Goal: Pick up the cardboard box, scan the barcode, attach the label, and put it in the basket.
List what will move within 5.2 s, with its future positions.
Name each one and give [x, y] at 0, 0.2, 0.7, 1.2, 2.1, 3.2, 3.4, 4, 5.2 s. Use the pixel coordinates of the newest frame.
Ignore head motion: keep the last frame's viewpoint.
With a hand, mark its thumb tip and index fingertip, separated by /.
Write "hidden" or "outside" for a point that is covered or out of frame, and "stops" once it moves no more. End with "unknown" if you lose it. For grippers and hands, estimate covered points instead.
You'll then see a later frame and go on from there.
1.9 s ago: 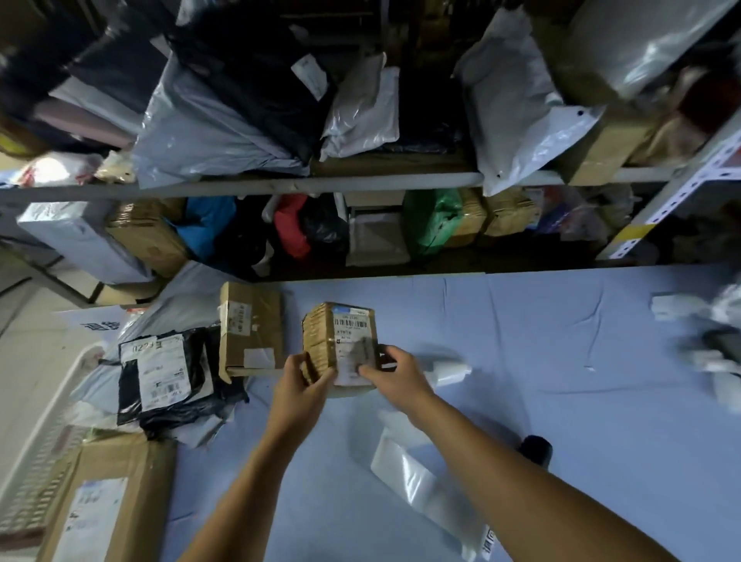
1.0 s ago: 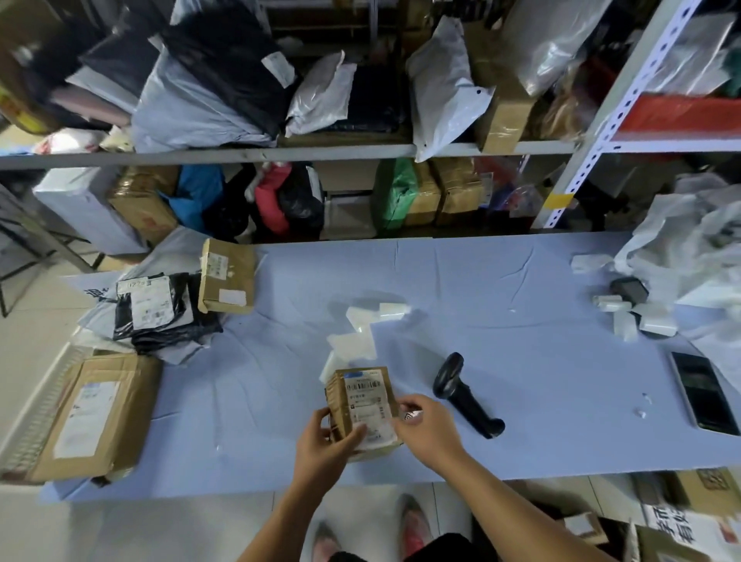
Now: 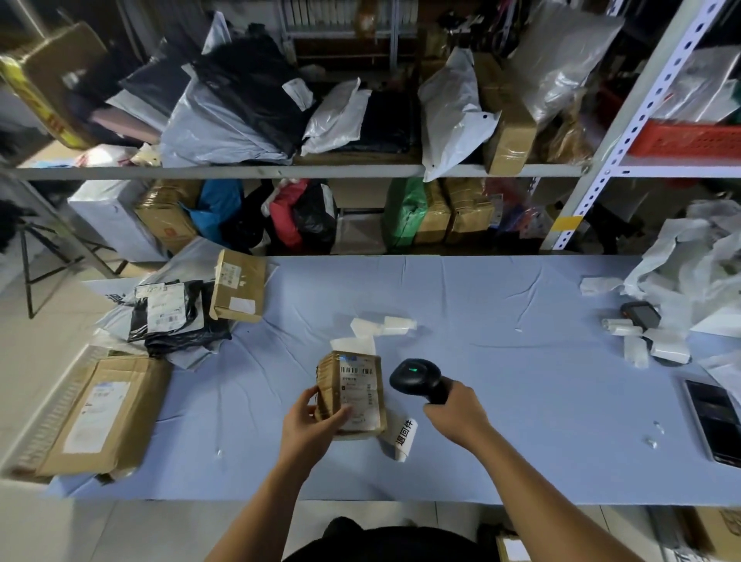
small taped cardboard box: [351, 394] [340, 388] [338, 383] [329, 379] [328, 383] [300, 409] stops
black handheld barcode scanner: [428, 387] [430, 392] [437, 397] [448, 393] [458, 389] [455, 408] stops
white label backing strip: [357, 349] [357, 349] [357, 349] [357, 349] [357, 349] [345, 378] [352, 375] [342, 350] [352, 348]
white sticker with black characters: [404, 435] [404, 435] [404, 435] [404, 435] [404, 435] [400, 431] [399, 435] [364, 383] [361, 385]
left hand: [351, 409]/[331, 389] [344, 404]/[320, 385] [347, 399]/[312, 378] [337, 397]/[303, 376] [330, 396]/[303, 379] [293, 426]/[277, 412] [291, 429]/[278, 417] [367, 390]/[371, 371] [357, 372]/[364, 383]
right hand: [432, 407]/[428, 402] [414, 399]/[420, 407] [415, 399]/[419, 412] [425, 397]/[431, 409] [448, 404]/[454, 392] [397, 439]/[391, 403] [399, 422]/[395, 401] [373, 368]/[377, 363] [365, 381]/[373, 367]

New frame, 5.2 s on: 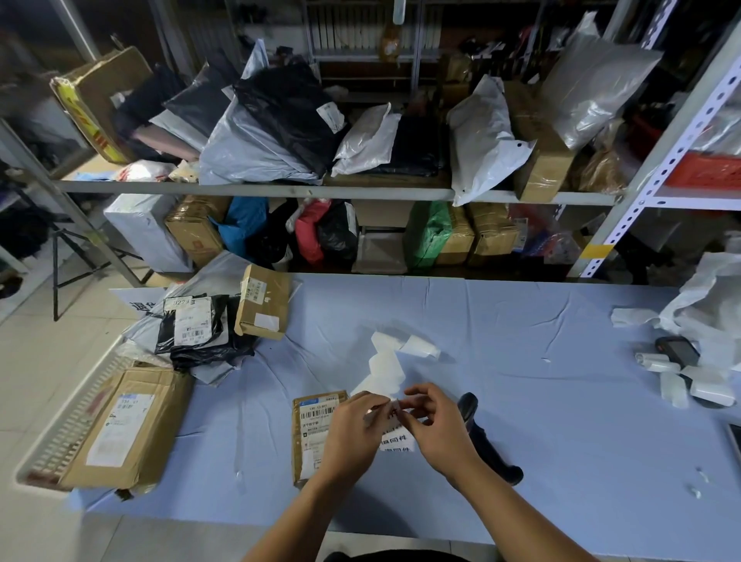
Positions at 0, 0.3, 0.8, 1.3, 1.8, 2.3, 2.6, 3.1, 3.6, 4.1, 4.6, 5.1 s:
small taped cardboard box: [321, 437] [321, 437] [321, 437] [321, 437] [321, 437] [321, 437] [321, 437] [321, 437] [321, 437] [319, 434] [287, 474] outside
white label backing strip: [384, 375] [385, 375] [392, 385] [389, 395] stops
white sticker with black characters: [391, 414] [387, 411] [356, 386] [348, 394] [330, 447] [315, 470] [311, 455] [311, 457] [313, 459] [310, 462] [276, 518] outside
white sticker with black characters: hidden hidden [409, 425] [417, 439] [426, 454] [435, 469] stops
left hand: [388, 400]/[394, 412] [392, 403]/[403, 407] [350, 375]/[357, 380] [346, 397]/[341, 398] [341, 457]/[312, 428] [312, 464]/[309, 466] [308, 453]/[305, 450] [307, 452]/[306, 452] [316, 469]/[309, 466] [315, 470]/[304, 444] [285, 522]/[276, 489] outside
right hand: [395, 410]/[404, 396] [394, 408]/[402, 396] [419, 418]/[431, 410] [361, 382]/[366, 386] [345, 437]/[357, 418] [330, 470]/[338, 441] [326, 455]/[335, 428] [330, 455]/[327, 443] [324, 457]/[327, 440] [319, 467]/[343, 433] [291, 515]/[312, 470] outside

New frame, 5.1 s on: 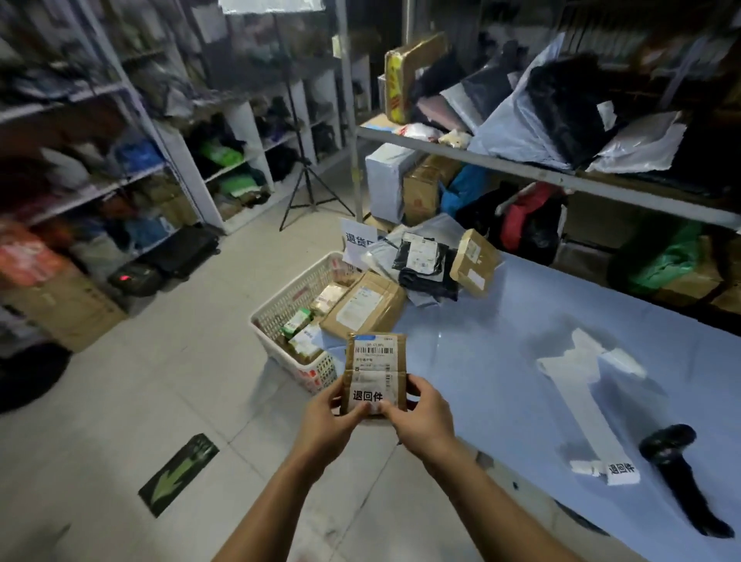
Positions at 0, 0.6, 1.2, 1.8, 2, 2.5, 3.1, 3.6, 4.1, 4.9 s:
small taped cardboard box: [375, 373] [242, 340] [257, 286] [287, 292] [294, 305] [300, 319] [302, 324] [302, 324] hidden hidden
white sticker with black characters: [368, 396] [217, 347] [242, 284] [275, 290] [284, 304] [290, 322] [273, 272] hidden hidden hidden
left hand: [375, 402]/[369, 374] [216, 354]/[218, 330] [238, 284]/[243, 273] [270, 289]/[275, 284] [280, 302]/[285, 296] [287, 316]/[288, 311] [280, 261]/[289, 247] [266, 221]/[279, 203] [289, 236]/[305, 215] [393, 267]/[407, 247]
right hand: [379, 401]/[391, 377] [226, 355]/[241, 339] [245, 285]/[265, 281] [277, 289]/[291, 291] [286, 303]/[298, 306] [291, 319]/[307, 321] [302, 274]/[310, 269] [285, 237]/[303, 224] [321, 257]/[341, 242] [443, 294]/[470, 281]

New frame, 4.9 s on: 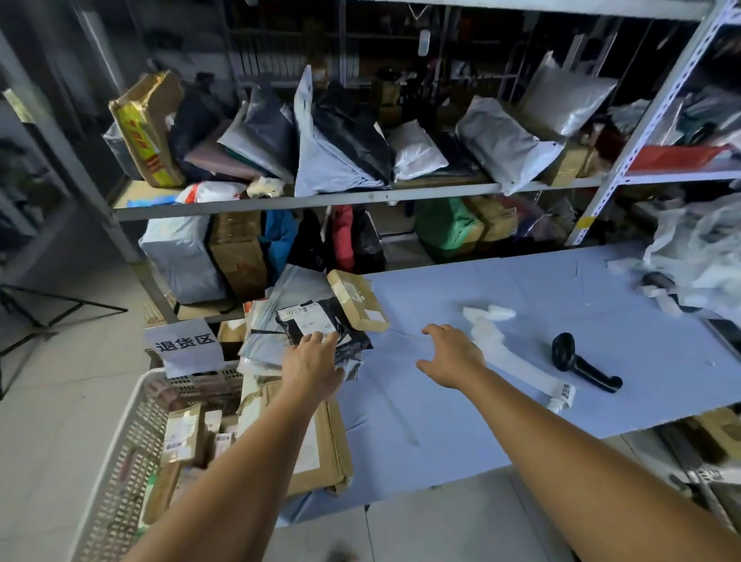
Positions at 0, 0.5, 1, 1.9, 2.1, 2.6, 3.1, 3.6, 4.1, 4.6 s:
flat brown cardboard box: [358, 301] [358, 301] [357, 305] [419, 305] [447, 324] [478, 391] [472, 407] [479, 394] [479, 395] [458, 378]
black handheld barcode scanner: [581, 364] [581, 364] [581, 364] [581, 364] [581, 364] [581, 364] [581, 364] [574, 361] [573, 354] [556, 357]
left hand: [341, 363]/[335, 330] [348, 317]/[332, 295] [347, 270]/[333, 255] [405, 297]/[391, 293] [443, 329]/[425, 323] [491, 427]/[469, 410] [478, 438]/[445, 418] [492, 406]/[453, 396] [490, 408]/[466, 398] [472, 392]/[442, 389]
right hand: [418, 357]/[425, 327] [402, 329]/[409, 318] [377, 319]/[383, 327] [456, 309]/[458, 297] [496, 322]/[496, 307] [545, 398]/[526, 361] [531, 412]/[517, 382] [584, 372]/[585, 353] [587, 361]/[585, 350] [555, 355]/[570, 365]

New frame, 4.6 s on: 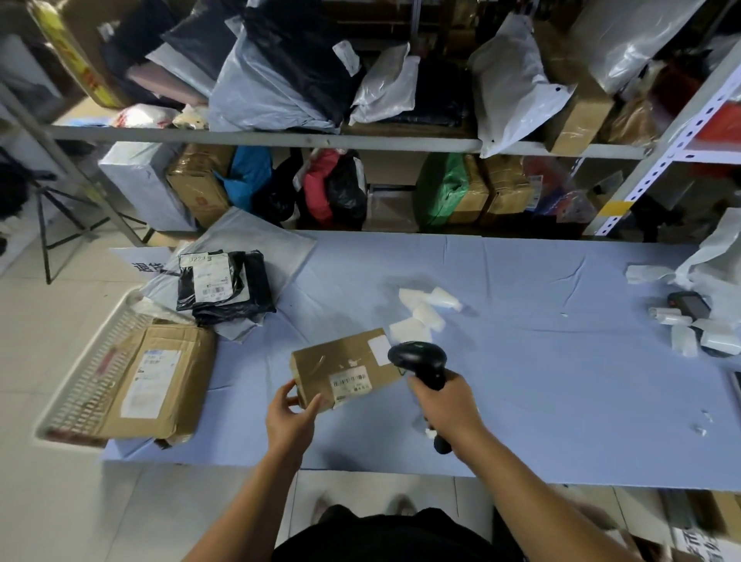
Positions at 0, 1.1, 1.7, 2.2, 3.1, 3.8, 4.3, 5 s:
flat brown cardboard box: [346, 369] [341, 367] [348, 363] stops
black handheld barcode scanner: [427, 379] [419, 417] [437, 401] [461, 382] [493, 369] [501, 377] stops
white label backing strip: [413, 333] [413, 333] [413, 333] [413, 333] [413, 333] [413, 333] [419, 333] [418, 318]
white sticker with black characters: [461, 413] [461, 413] [461, 413] [461, 413] [461, 413] [461, 413] [417, 374] [406, 338]
left hand: [322, 391]/[299, 378] [316, 387]/[293, 375] [322, 380]/[303, 370] [328, 375]/[307, 360] [320, 371]/[307, 358] [323, 364]/[314, 352] [384, 360]/[375, 340] [410, 343]/[414, 331]
right hand: [412, 379]/[422, 396] [398, 417]/[410, 437] [419, 404]/[431, 421] [446, 384]/[454, 397] [481, 378]/[502, 362] [448, 410]/[459, 389] [426, 357]/[435, 342] [423, 339]/[431, 317]

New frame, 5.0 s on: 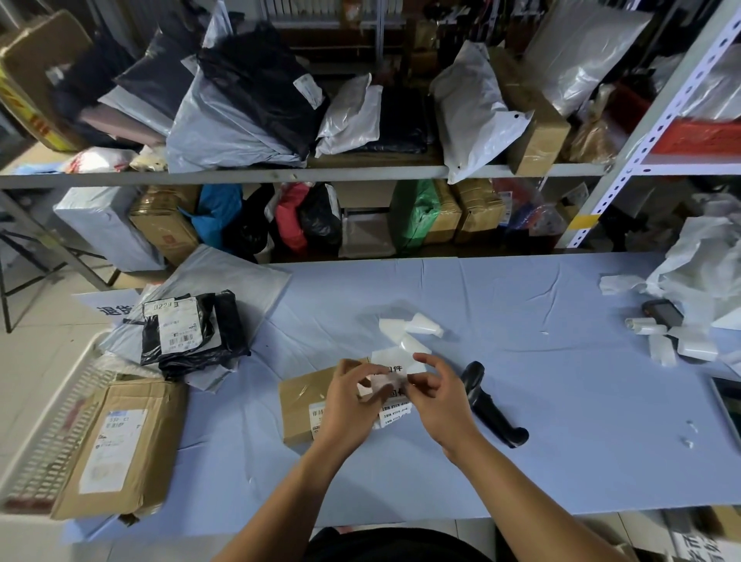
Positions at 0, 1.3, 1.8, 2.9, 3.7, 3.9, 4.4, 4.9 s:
white label backing strip: [397, 358] [416, 369] [398, 368] stops
white sticker with black characters: [386, 380] [354, 363] [360, 367] [309, 374] [311, 378] stops
left hand: [390, 386]/[393, 374] [339, 359]/[345, 367] [362, 376]/[362, 377] [305, 380]/[310, 379] [313, 393]/[316, 387] [308, 393]/[308, 385] [313, 389]/[310, 381] [298, 406]/[281, 401]
right hand: [403, 382]/[410, 356] [452, 396]/[452, 382] [364, 354]/[374, 350] [320, 378]/[325, 366] [325, 384]/[319, 376] [335, 382]/[333, 372] [334, 377]/[331, 370] [351, 389]/[368, 365]

